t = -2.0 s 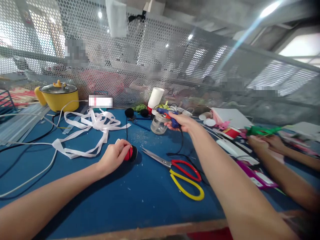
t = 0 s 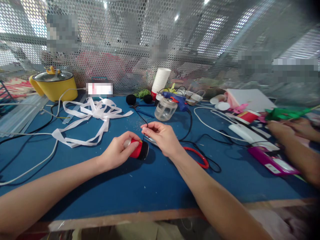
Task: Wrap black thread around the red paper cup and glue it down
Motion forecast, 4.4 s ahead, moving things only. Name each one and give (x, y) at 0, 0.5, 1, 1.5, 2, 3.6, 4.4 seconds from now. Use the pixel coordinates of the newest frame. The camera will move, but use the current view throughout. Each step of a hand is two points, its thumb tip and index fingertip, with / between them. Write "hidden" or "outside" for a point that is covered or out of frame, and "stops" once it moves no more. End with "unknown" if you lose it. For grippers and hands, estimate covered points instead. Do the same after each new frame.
red paper cup: (137, 149) (138, 150) (137, 149) (134, 145) (129, 138) (134, 147) (132, 143)
blue hot glue gun: (178, 101) (178, 101) (178, 101) (178, 101) (178, 101) (180, 99) (188, 96)
black thread: (145, 123) (142, 125) (141, 125) (139, 127) (133, 120) stops
left hand: (137, 143)/(139, 141) (137, 144)/(139, 143) (136, 144)/(139, 142) (136, 133)/(134, 134) (127, 127)/(127, 126) (136, 135)/(135, 141) (132, 135)/(133, 138)
right hand: (142, 128)/(142, 127) (140, 131)/(140, 131) (138, 134)/(139, 133) (142, 128)/(143, 128) (133, 142)/(142, 141) (185, 89)/(183, 88) (180, 103)/(182, 103)

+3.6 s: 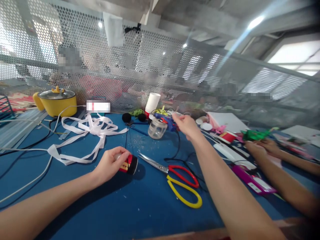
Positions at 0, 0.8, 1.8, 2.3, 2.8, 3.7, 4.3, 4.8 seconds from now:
red paper cup: (129, 164) (126, 160) (117, 144) (126, 163) stops
blue hot glue gun: (169, 121) (174, 120) (171, 139) (159, 157) (158, 161) (158, 166) stops
black thread: (126, 138) (126, 138) (126, 129) (124, 138) stops
left hand: (130, 152)/(129, 158) (127, 152)/(127, 155) (115, 132)/(114, 136) (126, 151)/(126, 155) (126, 152)/(126, 154) (126, 153)/(127, 155) stops
right hand: (172, 113)/(171, 112) (168, 124)/(170, 124) (162, 145)/(160, 147) (151, 164)/(166, 178) (151, 168)/(166, 183) (151, 173)/(154, 179) (152, 172)/(152, 175) unknown

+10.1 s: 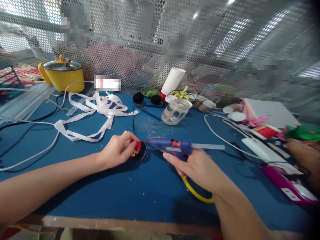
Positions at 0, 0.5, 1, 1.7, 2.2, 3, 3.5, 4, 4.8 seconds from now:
red paper cup: (137, 149) (137, 149) (135, 148) (136, 148) (136, 148) (137, 149) (140, 153) (137, 153) (142, 157)
blue hot glue gun: (173, 147) (173, 147) (169, 159) (172, 143) (198, 104) (193, 106) stops
black thread: (134, 121) (134, 121) (134, 121) (134, 121) (134, 121) (134, 121) (145, 128) (153, 137) (152, 129)
left hand: (135, 143)/(137, 144) (135, 143)/(137, 144) (133, 140)/(135, 142) (135, 142)/(136, 143) (134, 142)/(137, 143) (136, 144)/(138, 145) (139, 152)/(143, 151) (138, 143)/(139, 142) (139, 152)/(143, 152)
right hand: (162, 153)/(185, 175) (163, 154)/(184, 176) (162, 165)/(169, 175) (163, 151)/(177, 159) (190, 102)/(191, 107) (180, 112)/(176, 118) (141, 132)/(143, 137) (155, 125)/(156, 131) (147, 129)/(150, 137)

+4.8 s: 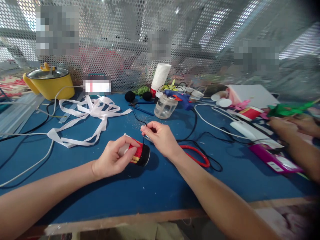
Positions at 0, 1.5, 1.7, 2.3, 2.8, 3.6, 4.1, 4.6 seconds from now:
red paper cup: (138, 153) (129, 142) (127, 138) (128, 136) (130, 139) (134, 150) (135, 151) (133, 149)
black thread: (144, 125) (128, 118) stops
left hand: (135, 149)/(138, 148) (129, 130)/(128, 130) (127, 128)/(126, 127) (127, 125)/(127, 122) (132, 131)/(133, 126) (136, 140)/(140, 139) (135, 141)/(137, 144) (133, 140)/(135, 143)
right hand: (140, 126)/(144, 134) (138, 128)/(142, 136) (140, 125)/(142, 136) (135, 134)/(143, 140) (137, 132)/(142, 139) (146, 124)/(131, 127) (142, 121)/(135, 124) (183, 88)/(187, 98)

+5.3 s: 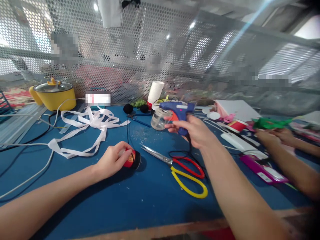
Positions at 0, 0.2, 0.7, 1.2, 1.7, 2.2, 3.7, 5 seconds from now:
blue hot glue gun: (179, 111) (173, 129) (159, 150) (160, 153) (160, 156) (161, 151) (162, 154) (161, 150)
right hand: (171, 121)/(170, 116) (164, 136)/(163, 139) (153, 159)/(160, 166) (154, 159)/(156, 163) (156, 161)/(155, 164) (155, 157)/(157, 161) (156, 160)/(164, 170) (155, 156)/(157, 160)

